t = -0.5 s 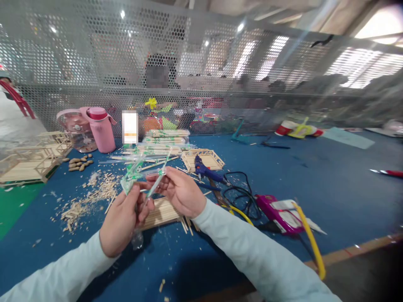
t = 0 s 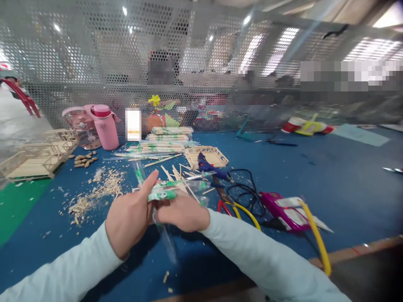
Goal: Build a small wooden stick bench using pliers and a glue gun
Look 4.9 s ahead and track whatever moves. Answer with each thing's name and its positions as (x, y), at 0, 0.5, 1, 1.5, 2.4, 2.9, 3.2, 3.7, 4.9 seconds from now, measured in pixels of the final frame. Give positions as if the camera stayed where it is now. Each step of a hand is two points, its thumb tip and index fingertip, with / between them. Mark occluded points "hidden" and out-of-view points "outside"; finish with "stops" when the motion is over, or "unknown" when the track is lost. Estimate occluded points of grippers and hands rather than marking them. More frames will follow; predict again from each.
clear and green plastic wrappers: (165, 194) (177, 175) (175, 177) (165, 228) (145, 187) (154, 194) (157, 194) (152, 211) (230, 297)
left hand: (150, 196)/(154, 173) (162, 184)/(146, 164) (165, 189)/(162, 184) (162, 219)/(182, 212) (143, 171)/(146, 181) (152, 196)/(156, 204) (160, 197)/(162, 203) (157, 185)/(159, 213) (144, 229)/(143, 187)
right hand: (148, 221)/(156, 216) (158, 176)/(152, 173) (153, 181)/(151, 181) (154, 218)/(150, 209) (157, 193)/(147, 193) (154, 189)/(149, 180) (160, 176)/(151, 187) (160, 191)/(159, 199) (225, 293)/outside

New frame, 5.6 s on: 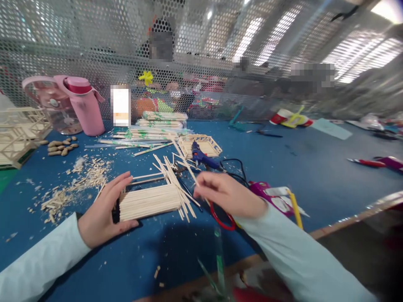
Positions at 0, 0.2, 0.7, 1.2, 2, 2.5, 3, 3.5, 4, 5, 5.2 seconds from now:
single wooden stick: (191, 173) outside (150, 188) (149, 187) (149, 188) (150, 188) (149, 188) (149, 189) (148, 188) (162, 185) (162, 187)
left hand: (135, 217)/(132, 178) (135, 217)/(132, 177) (112, 177)/(113, 175) (123, 182)/(122, 176) (125, 188)/(122, 179) (124, 185)/(122, 178) (124, 192)/(125, 181) (126, 192)/(124, 180) (127, 192)/(123, 180) (165, 189)/(165, 189) (162, 192)/(162, 195)
right hand: (193, 195)/(196, 204) (232, 289)/outside (179, 181)/(175, 185) (175, 180)/(171, 185) (177, 181)/(175, 186) (177, 181)/(174, 186) (177, 180)/(173, 186) (176, 181)/(174, 185) (175, 181)/(171, 187) (168, 188)/(164, 188) (169, 190)/(164, 189)

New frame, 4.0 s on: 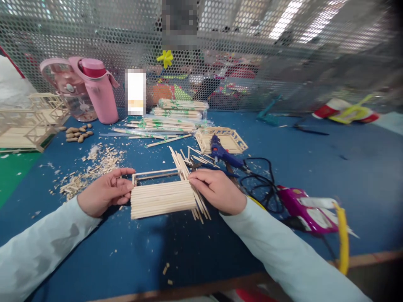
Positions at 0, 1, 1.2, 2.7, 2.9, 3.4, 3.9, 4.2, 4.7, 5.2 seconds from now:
single wooden stick: (161, 184) (178, 184) (178, 186) (202, 207) (211, 223) (165, 153) (162, 154) (169, 161) (171, 172) (167, 173)
blue-handled pliers: (197, 165) hidden hidden (209, 155) (211, 152) (234, 140) (184, 172) (183, 174) (182, 175) (176, 171)
left hand: (139, 186)/(135, 172) (181, 189)/(181, 188) (178, 192)/(177, 194) (193, 207)/(191, 227) (198, 220)/(194, 242) (166, 164)/(168, 176) (161, 162)/(166, 171) (167, 168)/(174, 173) (171, 177)/(175, 185) (170, 170)/(167, 188)
right hand: (191, 178)/(186, 184) (185, 188)/(180, 187) (187, 191)/(179, 188) outside/(166, 174) unknown

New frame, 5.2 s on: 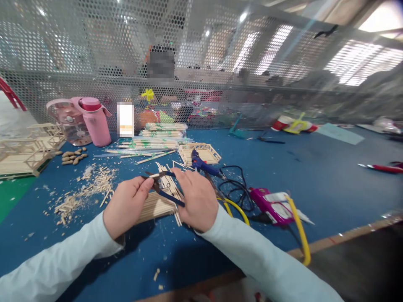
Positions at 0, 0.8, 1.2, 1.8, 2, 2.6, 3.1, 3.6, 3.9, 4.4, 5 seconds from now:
single wooden stick: (151, 181) (153, 202) (146, 182) (148, 194) (147, 193) (146, 195) (145, 196) (155, 196) (165, 196) stops
blue-handled pliers: (163, 184) (191, 189) (190, 185) stops
left hand: (153, 178)/(152, 194) (149, 204)/(159, 183) (125, 185)/(128, 172) (130, 187)/(130, 186) (128, 185)/(131, 186) (125, 192)/(130, 186) (126, 195)/(127, 188) (154, 220)/(156, 195) (160, 219)/(162, 197) stops
right hand: (174, 199)/(170, 171) (184, 202)/(183, 183) (173, 184)/(170, 187) (169, 191)/(170, 197) (170, 188)/(170, 194) (166, 191)/(167, 197) (173, 193)/(164, 195) (172, 193)/(163, 197) (176, 188)/(168, 187) (172, 199)/(182, 207) (188, 169)/(185, 169)

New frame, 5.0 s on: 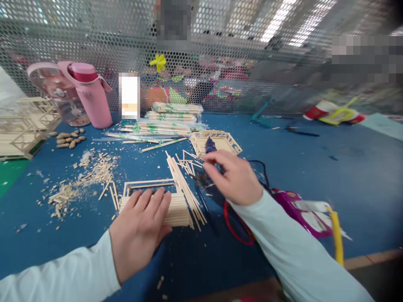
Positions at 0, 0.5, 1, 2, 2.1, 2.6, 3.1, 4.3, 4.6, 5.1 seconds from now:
single wooden stick: (173, 195) (173, 195) (173, 195) (140, 177) (112, 181) (110, 193) (110, 194) (94, 177) (90, 172) (104, 173)
blue glue gun: (211, 148) (211, 148) (211, 148) (215, 156) (216, 154) (221, 166) (216, 174) (213, 170) (181, 173) (138, 181)
left hand: (166, 221)/(170, 196) (141, 218)/(124, 183) (129, 218)/(126, 188) (132, 184)/(133, 186) (112, 187)/(115, 192) (128, 203)/(110, 216) (126, 207)/(110, 217) unknown
right hand: (204, 166)/(200, 164) (174, 215)/(165, 193) (176, 215)/(167, 192) (219, 162)/(213, 148) (219, 160)/(215, 145) (229, 174)/(218, 171) (222, 182)/(215, 187) (221, 176)/(221, 182) (190, 178)/(186, 181) (151, 183)/(150, 182)

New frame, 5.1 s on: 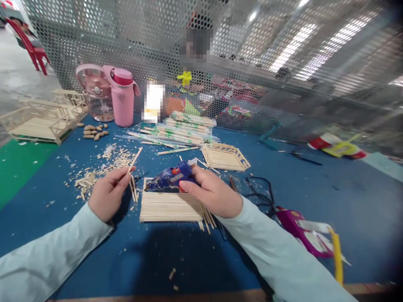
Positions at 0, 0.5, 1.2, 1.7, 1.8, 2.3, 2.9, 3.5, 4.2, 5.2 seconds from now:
single wooden stick: (131, 166) (132, 166) (171, 181) (171, 181) (171, 181) (169, 192) stops
blue glue gun: (172, 176) (174, 177) (239, 164) (231, 169) (231, 169) (235, 171) stops
left hand: (133, 173)/(135, 168) (133, 176)/(136, 169) (168, 183)/(165, 188) (168, 187)/(165, 193) (167, 188)/(165, 193) (155, 165)/(154, 160) (151, 203)/(139, 188) (151, 210)/(148, 181) (148, 216)/(149, 179) (151, 215)/(157, 183)
right hand: (179, 181)/(175, 180) (181, 181)/(176, 181) (239, 167)/(234, 156) (231, 173)/(228, 160) (230, 173)/(228, 160) (241, 172)/(236, 158) (171, 225)/(170, 193) (182, 227)/(189, 183) (209, 196)/(199, 194) (210, 195)/(201, 186)

